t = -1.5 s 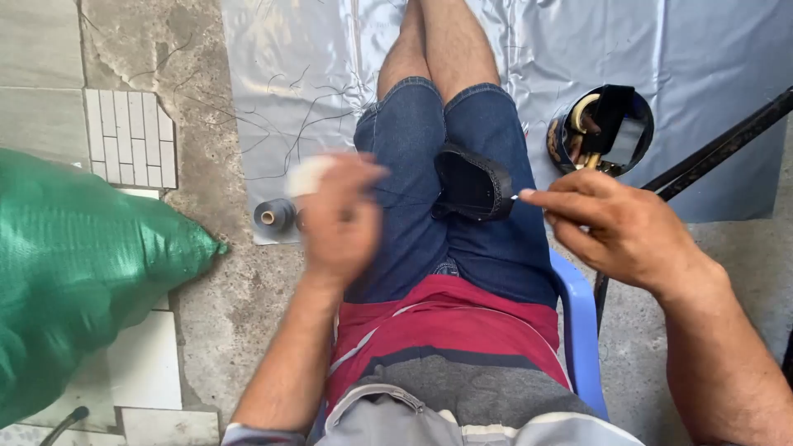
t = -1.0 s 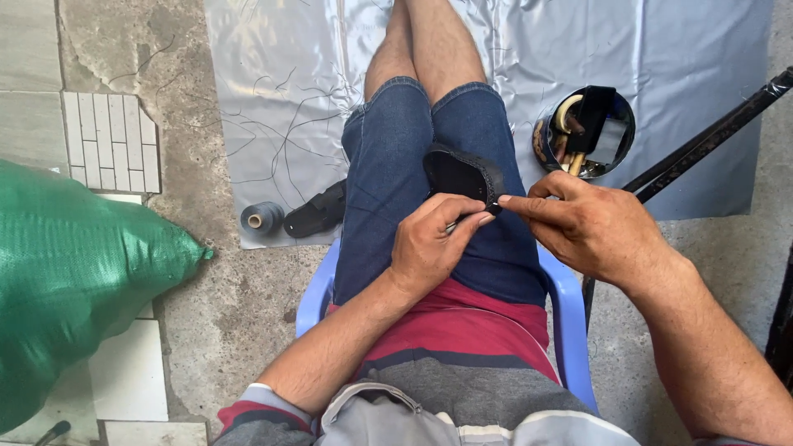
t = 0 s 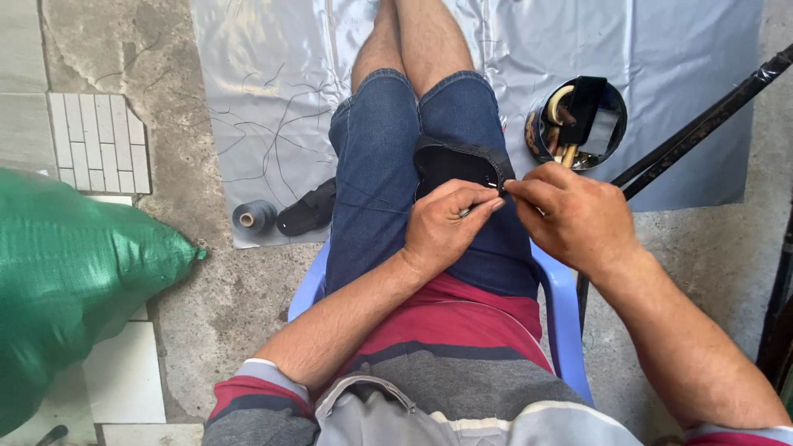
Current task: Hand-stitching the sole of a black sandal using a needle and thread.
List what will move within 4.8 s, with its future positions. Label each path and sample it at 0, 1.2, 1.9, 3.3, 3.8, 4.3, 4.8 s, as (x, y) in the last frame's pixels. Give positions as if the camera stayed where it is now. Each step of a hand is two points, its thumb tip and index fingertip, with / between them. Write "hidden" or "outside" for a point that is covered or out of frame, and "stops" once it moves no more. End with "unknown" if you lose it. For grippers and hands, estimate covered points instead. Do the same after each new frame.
black sandal: (462, 167) (463, 172) (452, 177) (446, 175) (446, 175) (452, 174) (445, 182)
stitching awl with brass collar: (498, 187) (547, 199) (530, 206) hidden (527, 194) (532, 202) (523, 171)
left hand: (497, 201)/(496, 193) (479, 196)/(505, 172) (456, 218)/(456, 162) (435, 211)/(446, 199) (432, 281)/(452, 290) (457, 198)/(462, 170) (325, 144)/(338, 133)
right hand: (519, 201)/(511, 190) (584, 236)/(556, 194) (495, 211)/(496, 209) (736, 163)/(738, 142) (491, 197)/(488, 191) (494, 207)/(491, 203) (537, 201)/(510, 168)

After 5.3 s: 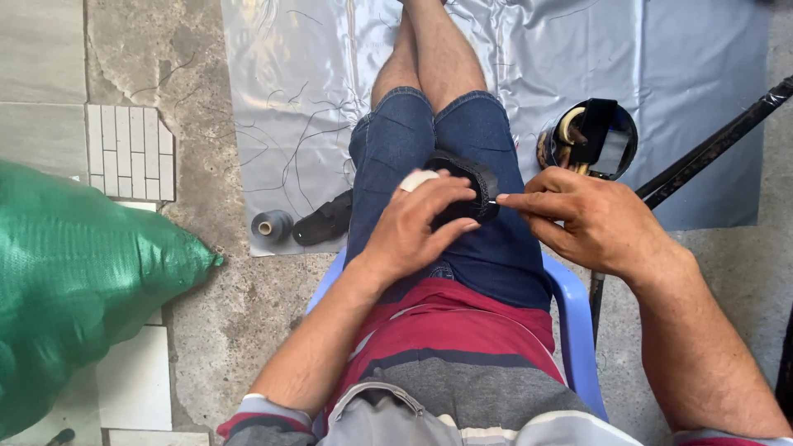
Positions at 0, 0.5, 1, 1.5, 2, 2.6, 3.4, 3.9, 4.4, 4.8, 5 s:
stitching awl with brass collar: (496, 201) (503, 199) (507, 200) (516, 196) (507, 196) (526, 196) (552, 196) (540, 184) (538, 190) stops
left hand: (471, 221)/(470, 195) (490, 215)/(489, 203) (497, 214)/(495, 205) (510, 211)/(508, 202) (452, 217)/(455, 213) (494, 209)/(513, 188) (474, 222)/(477, 172) (465, 200)/(472, 179) (435, 233)/(446, 220) (441, 265)/(455, 269) (446, 240)/(466, 236)
right hand: (532, 217)/(499, 198) (535, 211)/(507, 193) (543, 207)/(511, 192) (541, 201)/(522, 189) (530, 213)/(516, 202) (551, 239)/(520, 217) (522, 195)/(521, 202) (504, 191)/(503, 181) (726, 112)/(716, 85) (504, 197)/(502, 191) (509, 196)/(503, 191)

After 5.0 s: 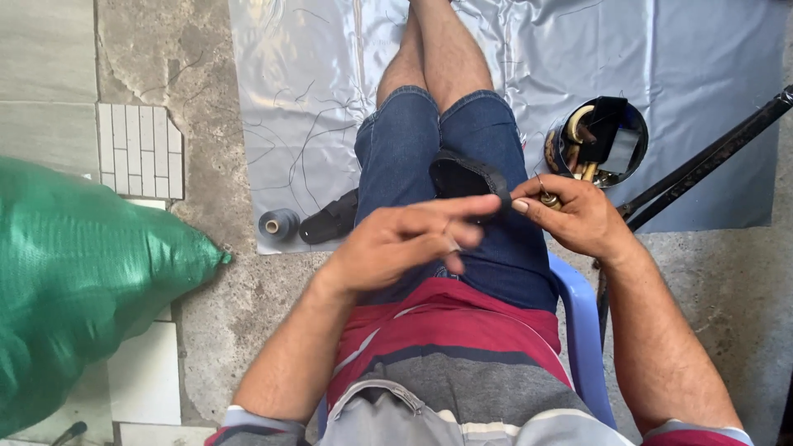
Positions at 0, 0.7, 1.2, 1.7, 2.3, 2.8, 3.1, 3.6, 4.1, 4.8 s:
black sandal: (468, 181) (472, 185) (469, 183) (469, 178) (476, 179) (474, 177) (471, 192) (480, 193) (480, 201) (472, 205)
stitching awl with brass collar: (549, 198) (552, 210) (537, 178) (503, 195) (518, 199) (515, 198) (516, 211) (517, 234) (533, 234) (561, 235)
left hand: (453, 247)/(474, 244) (491, 233)/(486, 179) (201, 219)/(175, 202) (488, 213)/(482, 203) (509, 212)/(509, 202) (509, 213)/(509, 203) (495, 246)/(498, 236) (504, 242)/(512, 234) (500, 236)/(520, 219) (474, 258)/(481, 200)
right hand: (517, 202)/(511, 196) (518, 221)/(524, 227) (557, 201)/(532, 168) (536, 203)/(504, 191) (544, 204)/(523, 193) (534, 200)/(519, 190) (525, 253)/(510, 229) (534, 250)/(513, 231) (574, 268)/(538, 238) (530, 238)/(523, 244)

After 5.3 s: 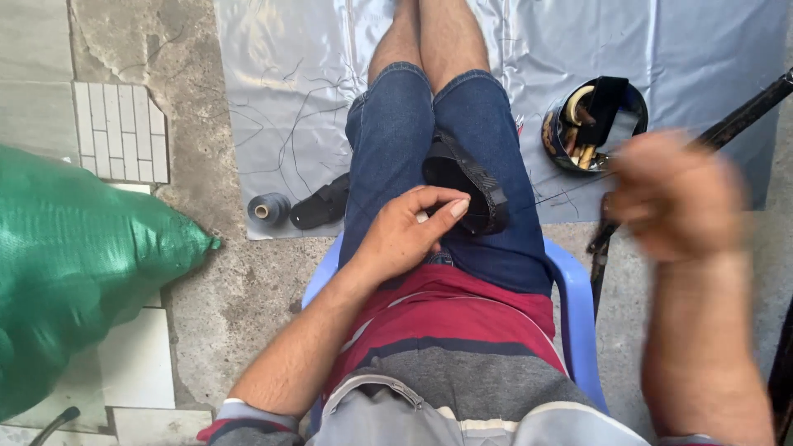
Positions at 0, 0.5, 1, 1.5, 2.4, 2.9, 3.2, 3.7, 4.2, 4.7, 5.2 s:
black sandal: (466, 182) (466, 182) (467, 180) (474, 177) (460, 183) (465, 176) (468, 175) (472, 172) (470, 170) (482, 166) (482, 170)
stitching awl with brass collar: (563, 216) (562, 217) (562, 218) (567, 210) (502, 210) (505, 209) (512, 209) (530, 203) (523, 200) stops
left hand: (461, 207)/(469, 202) (457, 235)/(470, 221) (481, 262)/(483, 207) (476, 217)/(482, 185) (395, 222)/(413, 199) (493, 225)/(487, 220) (499, 225)/(497, 216) (520, 214)/(519, 211) (519, 213)/(518, 208) (493, 212)/(500, 213) (495, 217)/(524, 190)
right hand: (629, 158)/(671, 181) (531, 229)/(524, 183) (527, 223)/(513, 216) (531, 217)/(521, 215) (536, 219)/(504, 208) (543, 216)/(506, 205) (550, 215)/(511, 204) (560, 210)/(535, 195) (547, 201)/(527, 194) (539, 214)/(519, 199) (544, 226)/(523, 195)

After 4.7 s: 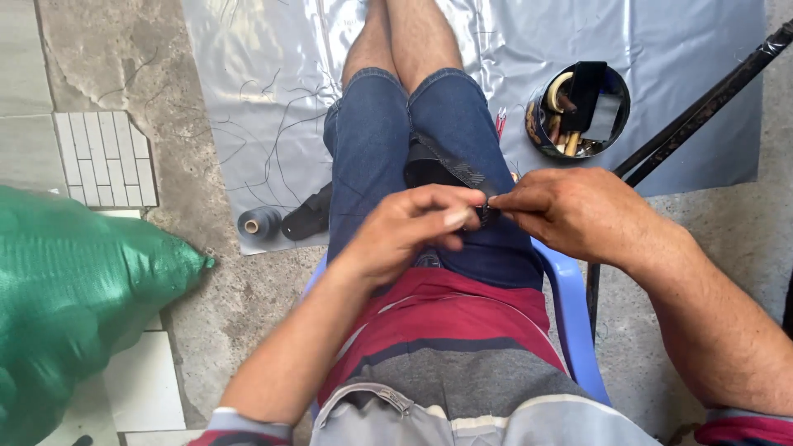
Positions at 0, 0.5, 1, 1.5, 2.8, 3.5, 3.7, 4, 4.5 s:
black sandal: (449, 173) (452, 176) (451, 178) (444, 179) (441, 196) (453, 197) (456, 194) (451, 215) (435, 174)
stitching awl with brass collar: (488, 206) (493, 203) (516, 200) (541, 197) (514, 213) (539, 217) (541, 213) (525, 280) (597, 153)
left hand: (461, 218)/(469, 219) (467, 222)/(494, 193) (476, 213)/(496, 192) (465, 232)/(462, 173) (413, 270)/(425, 259) (462, 228)/(454, 200) (462, 221)/(459, 197) (476, 295)/(445, 228) (382, 236)/(398, 247)
right hand: (512, 215)/(492, 200) (519, 226)/(496, 196) (525, 238)/(495, 202) (507, 206)/(504, 196) (486, 224)/(481, 203) (506, 224)/(497, 215) (507, 220)/(499, 210) (492, 282)/(482, 279) (582, 147)/(575, 146)

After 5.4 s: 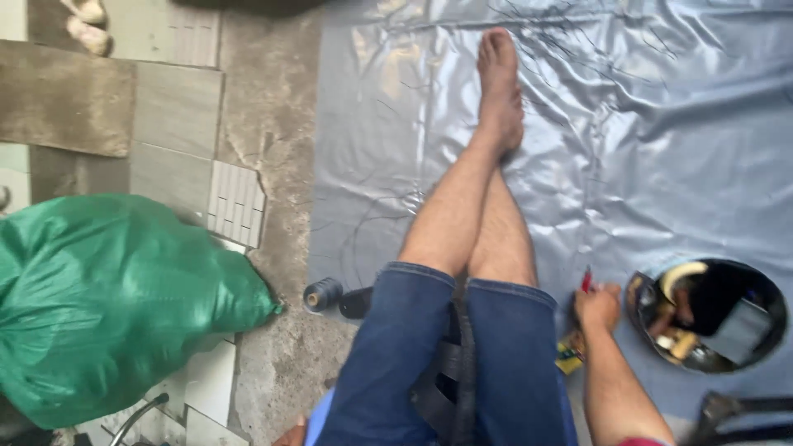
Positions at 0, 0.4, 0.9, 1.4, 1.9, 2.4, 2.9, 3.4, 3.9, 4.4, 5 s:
black sandal: (357, 302) (357, 302) (375, 297) (279, 445) outside outside outside outside outside outside outside
stitching awl with brass collar: hidden hidden (638, 378) outside outside outside outside outside outside outside outside
red thread snips: (586, 281) (601, 305) (627, 346) outside outside outside outside outside outside outside outside
left hand: (497, 30)/(479, 32) (463, 130)/(450, 109) (365, 296)/(372, 291) outside/(225, 420) outside outside outside outside outside outside outside
right hand: (579, 289)/(590, 292) (601, 313)/(605, 307) (615, 356)/(634, 357) outside outside outside outside outside outside outside outside

